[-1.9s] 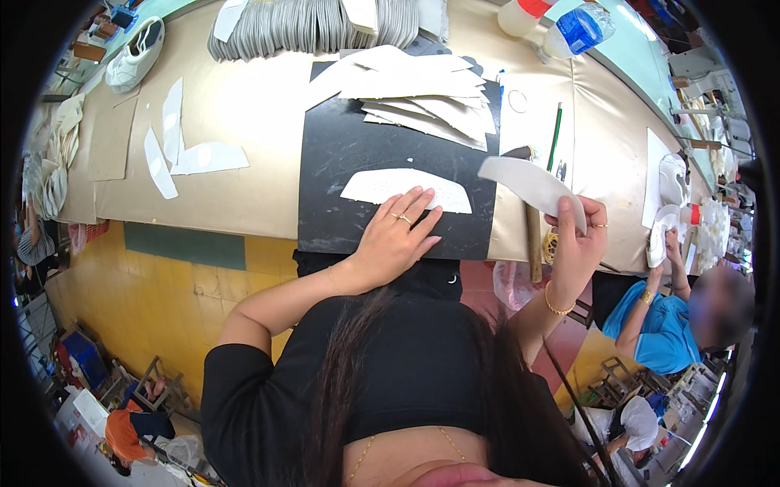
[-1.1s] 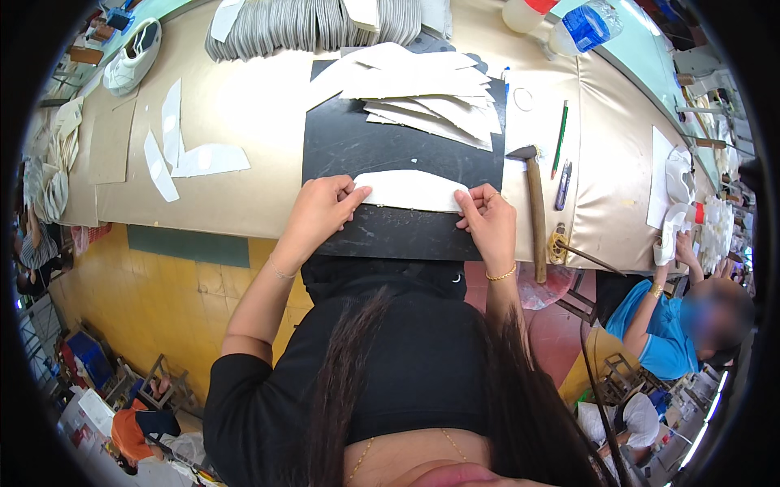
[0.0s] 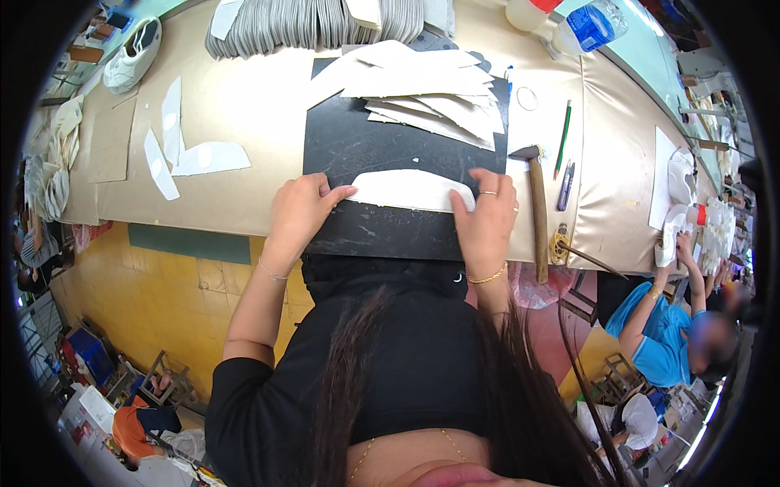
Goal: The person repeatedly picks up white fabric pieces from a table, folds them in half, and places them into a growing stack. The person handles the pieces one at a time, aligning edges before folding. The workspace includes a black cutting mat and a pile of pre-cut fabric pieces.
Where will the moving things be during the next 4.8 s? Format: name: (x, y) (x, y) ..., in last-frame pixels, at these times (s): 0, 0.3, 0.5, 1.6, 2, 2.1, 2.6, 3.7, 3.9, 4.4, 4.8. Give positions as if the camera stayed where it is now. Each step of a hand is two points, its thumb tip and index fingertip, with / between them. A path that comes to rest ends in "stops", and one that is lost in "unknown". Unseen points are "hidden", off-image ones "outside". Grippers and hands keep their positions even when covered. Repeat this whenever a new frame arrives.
white fabric piece: (411, 190) (416, 191) (416, 191) (395, 126) (412, 75) stops
white fabric piece: hidden hidden hidden (208, 141) (398, 129) (418, 138) (433, 167) (487, 190) (466, 205) (463, 195) (432, 233)
thin stack of white fabric pieces: hidden hidden hidden hidden hidden hidden hidden hidden hidden (397, 193) (413, 184)
light grey curved piece with white spot: (225, 16) (225, 16) (225, 16) (225, 16) (225, 16) (225, 16) outside (413, 203) stops
left hand: (354, 189)/(322, 205) (356, 188)/(324, 198) (355, 195)/(321, 203) (180, 134)/(182, 144) (385, 149)/(357, 148) (339, 81)/(319, 81) (241, 18)/(218, 27) (365, 173)/(360, 141) (394, 180)/(407, 148) (417, 208)/(427, 186) (418, 197)/(415, 185)
right hand: (447, 195)/(463, 174) (348, 229)/(355, 174) (432, 224)/(454, 178) (450, 128)/(455, 125) (368, 165)/(366, 124) (391, 145)/(392, 127) (454, 156)/(444, 153) (506, 219)/(518, 219) (501, 223)/(515, 212) (499, 193)/(548, 144) (447, 213)/(434, 209)

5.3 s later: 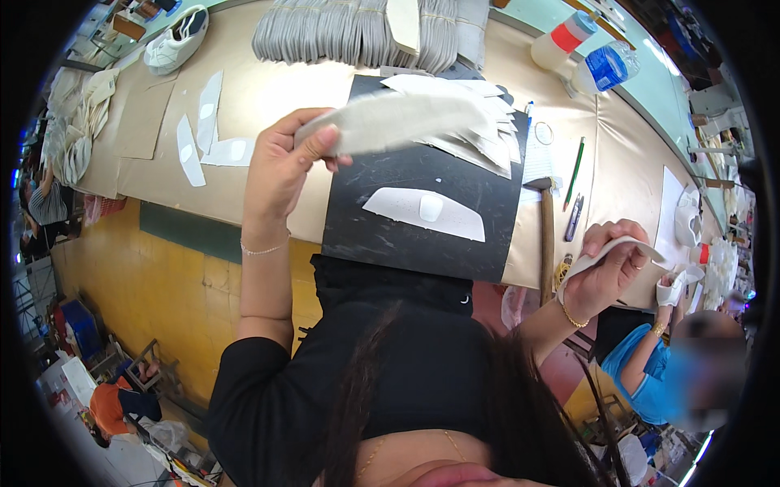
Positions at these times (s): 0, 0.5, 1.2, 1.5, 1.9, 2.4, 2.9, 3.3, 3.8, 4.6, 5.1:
white fabric piece: (613, 247) (506, 230) (427, 217) (426, 211) (427, 212) (425, 211) (426, 212) (426, 212) (418, 205) (441, 101) (441, 101)
white fabric piece: hidden hidden hidden hidden hidden hidden hidden hidden (453, 214) (374, 195) (417, 221)
thin stack of white fabric pieces: (390, 123) (319, 118) stops
left hand: (331, 128)/(337, 115) (309, 144)/(280, 126) (385, 205)/(376, 214) (388, 197)/(371, 206) (388, 197)/(370, 207) (381, 200)/(358, 206) (370, 201)/(346, 210) (374, 208)/(356, 199) (436, 216)/(431, 204) (369, 188)/(365, 193) (248, 158)/(256, 123)
right hand: (627, 245)/(626, 227) (517, 211)/(521, 185) (475, 235)/(476, 245) (473, 222)/(474, 234) (473, 222)/(474, 236) (472, 226)/(482, 225) (391, 244)/(410, 194) (483, 243)/(503, 236) (462, 232)/(474, 221) (462, 175)/(503, 119) (449, 211)/(448, 192)

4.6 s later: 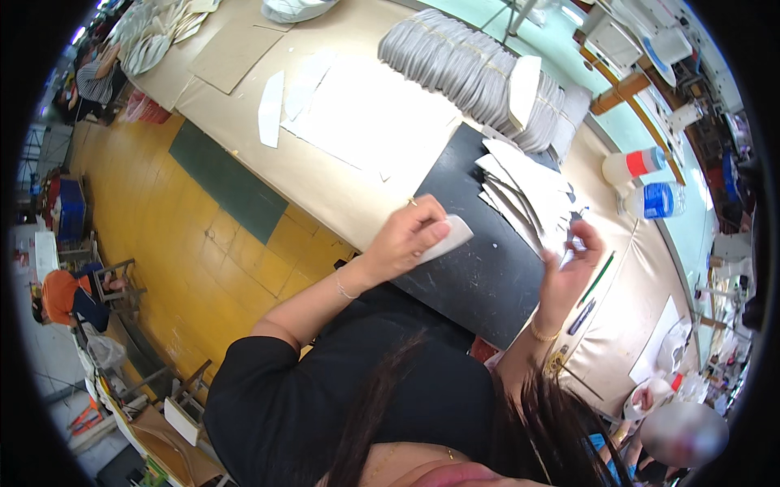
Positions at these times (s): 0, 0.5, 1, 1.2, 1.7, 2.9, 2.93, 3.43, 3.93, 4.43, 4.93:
white fabric piece: (447, 237) (466, 273) (479, 274) (473, 274) (448, 298) (460, 271) (460, 271) (459, 265) (460, 266) (459, 266) (477, 274)
light grey curved piece with white spot: (323, 140) (323, 140) (327, 147) (330, 95) (477, 272) hidden hidden hidden hidden hidden hidden
left hand: (448, 230)/(439, 232) (325, 145)/(349, 117) (315, 137)/(318, 129) (317, 105)/(309, 101) (481, 253)/(486, 250) (432, 247)/(413, 251) (432, 248)/(412, 252) (424, 240)/(407, 244) (421, 243)/(410, 245) (419, 240)/(408, 244) (414, 242)/(393, 241)
right hand: (525, 251)/(571, 218) (496, 275)/(501, 259) (510, 279)/(511, 269) (507, 283)/(504, 272) (491, 306)/(489, 298) (494, 286)/(494, 295) (493, 287)/(494, 295) (495, 284)/(497, 292) (496, 284)/(497, 294) (494, 285)/(496, 292) (404, 272)/(427, 232)

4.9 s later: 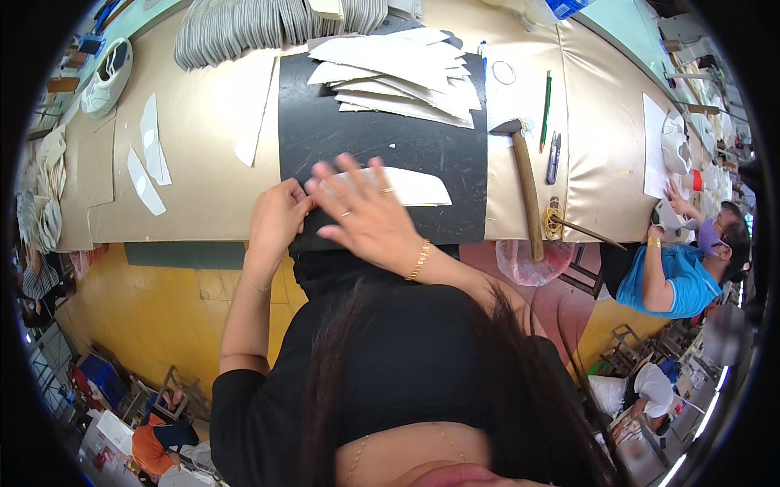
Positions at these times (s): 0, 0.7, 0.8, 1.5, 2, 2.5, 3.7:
white fabric piece: (396, 186) (375, 190) (375, 190) hidden hidden hidden hidden
thin stack of white fabric pieces: (253, 110) (259, 92) (259, 87) (311, 119) (357, 130) (389, 121) (421, 91)
left hand: (321, 196)/(302, 209) (269, 103)/(255, 97) (266, 104)/(255, 100) (310, 143)/(314, 136) (330, 151)/(341, 143) unknown
right hand: (324, 232)/(315, 184) (420, 210)/(434, 174) (422, 206)/(432, 183) (294, 152)/(330, 115) (366, 119)/(377, 130) (386, 102)/(388, 102) (418, 80)/(409, 62)

